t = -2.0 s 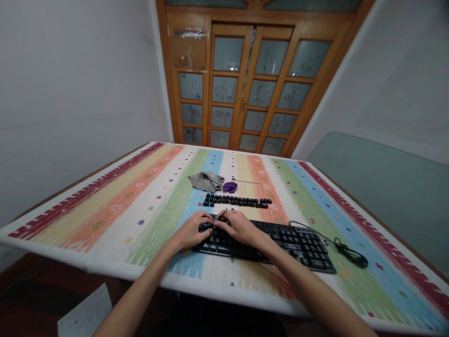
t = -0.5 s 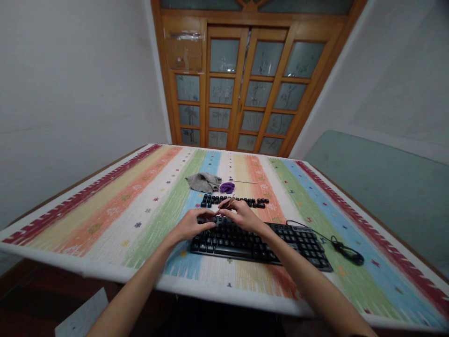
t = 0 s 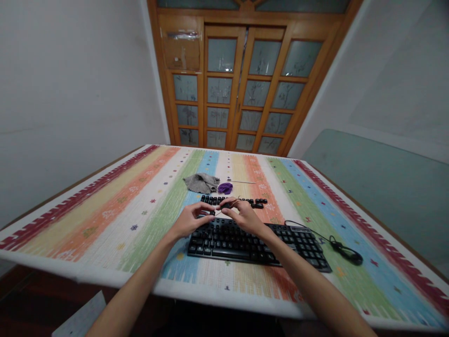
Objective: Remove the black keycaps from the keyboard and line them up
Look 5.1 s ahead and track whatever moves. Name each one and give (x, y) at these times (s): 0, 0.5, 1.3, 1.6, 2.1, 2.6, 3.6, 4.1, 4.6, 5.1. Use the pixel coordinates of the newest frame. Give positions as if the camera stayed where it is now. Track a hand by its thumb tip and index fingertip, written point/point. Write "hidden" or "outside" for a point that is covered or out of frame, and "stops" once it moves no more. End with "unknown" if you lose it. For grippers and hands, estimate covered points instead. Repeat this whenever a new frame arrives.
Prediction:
thin dark keycap prying tool: (229, 202) (229, 204) (231, 205) (231, 206) (230, 208) (227, 214) (218, 212) (226, 207) (232, 209) (234, 202)
left hand: (214, 217)/(214, 212) (213, 210)/(215, 208) (210, 209)/(211, 208) (210, 208)/(211, 208) (208, 209)/(210, 205) (210, 230)/(215, 228) (211, 233)/(214, 230) (215, 232)/(216, 227) (218, 224)/(218, 222) (217, 217)/(219, 215)
right hand: (221, 209)/(219, 209) (220, 212)/(221, 214) (222, 214)/(225, 218) (222, 214)/(226, 219) (222, 216)/(222, 217) (218, 223)/(219, 222) (212, 217)/(215, 221) (218, 214)/(219, 218) (224, 216)/(223, 218) (224, 208)/(224, 209)

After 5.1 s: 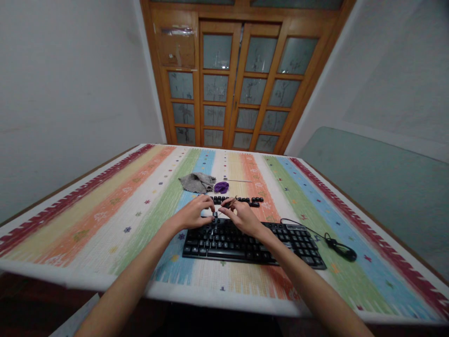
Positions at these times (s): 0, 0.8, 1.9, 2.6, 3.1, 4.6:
left hand: (212, 218)/(214, 215) (211, 207)/(213, 205) (210, 208)/(213, 206) (212, 208)/(213, 207) (213, 208)/(215, 208) (211, 209)/(212, 206)
right hand: (219, 209)/(219, 209) (228, 203)/(227, 206) (227, 207)/(226, 207) (227, 207)/(226, 208) (228, 207)/(226, 209) (225, 212)/(224, 212)

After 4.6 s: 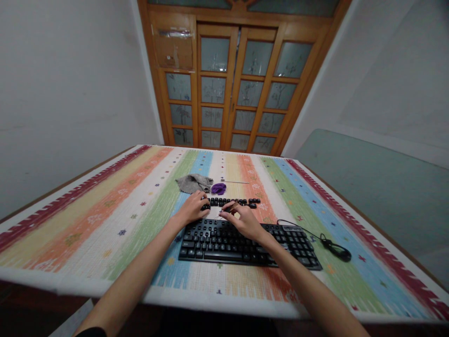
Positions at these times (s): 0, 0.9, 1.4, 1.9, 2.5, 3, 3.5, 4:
thin dark keycap prying tool: (230, 207) (220, 217) (220, 218) (217, 217) (220, 212) (227, 206) (230, 206) (233, 204)
black keycap: hidden hidden hidden hidden hidden (214, 221) (215, 217) (219, 212)
left hand: (208, 210)/(208, 207) (205, 234)/(213, 231) (206, 232)/(212, 232) (205, 231)/(210, 232) (208, 235)/(212, 232) (215, 228)/(216, 221) (217, 223)/(216, 214) (218, 214)/(221, 214)
right hand: (222, 214)/(221, 213) (212, 227)/(212, 225) (212, 227)/(213, 226) (210, 226)/(213, 227) (211, 215)/(214, 221) (220, 213)/(218, 214) (225, 213)/(220, 214) (226, 208)/(225, 208)

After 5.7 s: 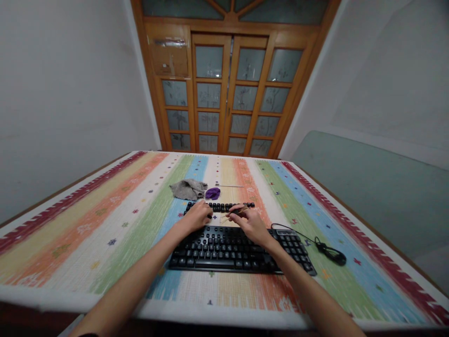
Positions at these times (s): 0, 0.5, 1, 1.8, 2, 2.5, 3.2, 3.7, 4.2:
thin dark keycap prying tool: (237, 210) (239, 211) (241, 212) (243, 217) (242, 218) (242, 219) (225, 230) (218, 226) (220, 231)
left hand: (207, 219)/(211, 219) (211, 217)/(212, 219) (210, 219)/(210, 218) (209, 218)/(206, 217) (209, 218)/(205, 216) (208, 218)/(206, 214) (204, 230)/(208, 231) (204, 236)/(208, 237) (204, 236)/(209, 237)
right hand: (230, 214)/(228, 215) (232, 215)/(230, 215) (234, 216)/(232, 217) (235, 222)/(234, 225) (235, 223)/(233, 224) (233, 224)/(233, 226) (215, 237)/(218, 240) (211, 236)/(211, 234) (213, 237)/(214, 242)

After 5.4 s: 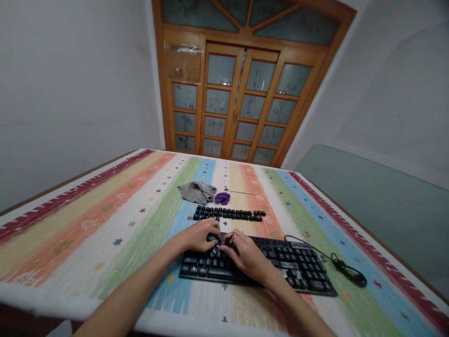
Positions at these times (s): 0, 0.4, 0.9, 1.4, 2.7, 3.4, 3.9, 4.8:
thin dark keycap prying tool: (229, 238) (235, 231) (230, 224) (240, 212) (242, 202) (242, 203) (241, 205) (242, 230)
black keycap: hidden hidden (222, 237) (227, 228) (223, 219) stops
left hand: (215, 243)/(220, 245) (215, 242)/(220, 245) (215, 242)/(221, 244) (227, 232)/(227, 212) (220, 221)/(222, 220) (219, 221)/(221, 220) (219, 221)/(222, 219) (223, 244)/(230, 245)
right hand: (222, 246)/(223, 247) (227, 239)/(226, 241) (224, 231)/(225, 236) (234, 220)/(231, 221) (235, 208)/(234, 210) (235, 210)/(234, 211) (233, 214)/(233, 214) (234, 244)/(232, 240)

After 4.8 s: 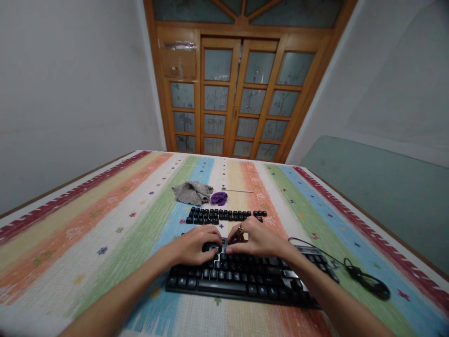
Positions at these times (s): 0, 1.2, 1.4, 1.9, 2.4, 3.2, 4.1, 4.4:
thin dark keycap prying tool: (236, 234) (232, 238) (232, 231) (233, 229) (232, 240) (235, 228) (248, 214) (246, 218)
black keycap: hidden hidden hidden hidden (222, 251) (224, 244) (222, 220) (221, 220)
left hand: (216, 251)/(223, 252) (217, 252)/(223, 255) (216, 251)/(223, 253) (216, 254)/(223, 254) (217, 254)/(222, 256) (222, 253)/(221, 250) (221, 224)/(221, 224) (221, 224)/(221, 222)
right hand: (227, 252)/(225, 247) (225, 254)/(224, 252) (224, 246)/(224, 245) (224, 244)/(226, 249) (226, 255)/(224, 258) (226, 241)/(229, 244) (237, 227)/(237, 226) (235, 232)/(236, 230)

